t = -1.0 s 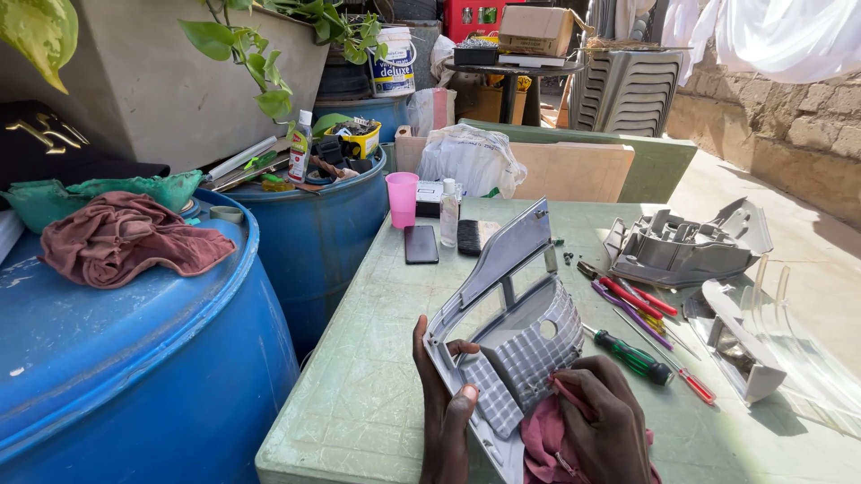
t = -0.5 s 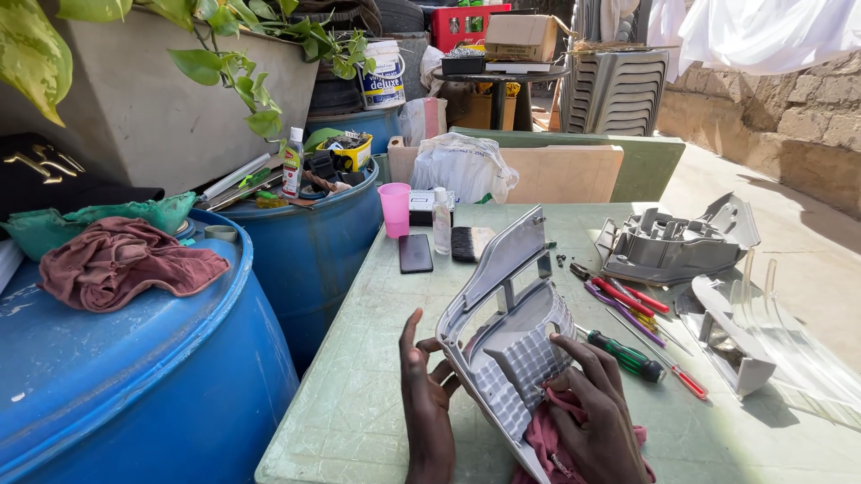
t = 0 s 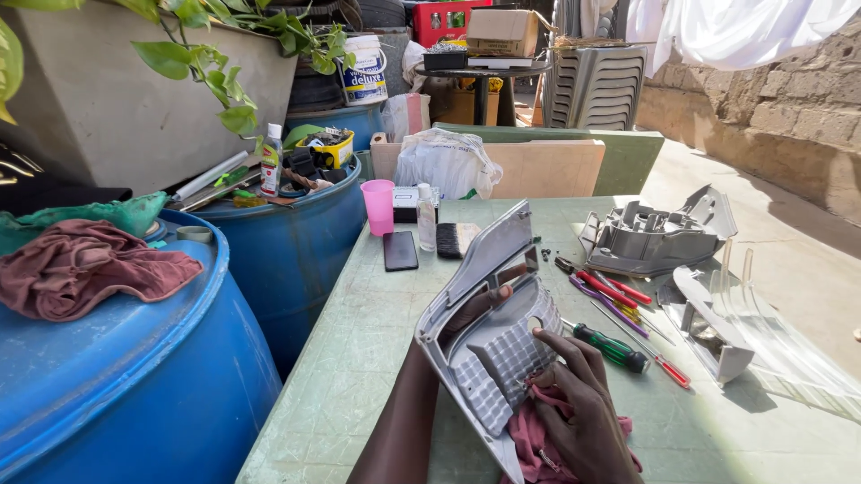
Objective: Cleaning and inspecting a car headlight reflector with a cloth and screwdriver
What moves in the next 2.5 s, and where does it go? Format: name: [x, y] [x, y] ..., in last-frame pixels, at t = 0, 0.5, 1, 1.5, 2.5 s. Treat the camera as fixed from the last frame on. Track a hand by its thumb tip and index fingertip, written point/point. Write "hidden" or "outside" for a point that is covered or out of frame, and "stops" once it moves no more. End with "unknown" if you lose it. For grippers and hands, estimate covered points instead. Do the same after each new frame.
pinkish-red cleaning cloth: [538, 438] [533, 446] [527, 471] stops
left hand: [511, 289]/[528, 268] [507, 304]/[526, 304] [505, 302]/[506, 303] [496, 302]/[504, 290] [496, 310]/[504, 304]
right hand: [536, 397]/[538, 393] [521, 337]/[516, 328] [509, 344]/[505, 342] [517, 336]/[515, 326] [504, 332]/[496, 330]

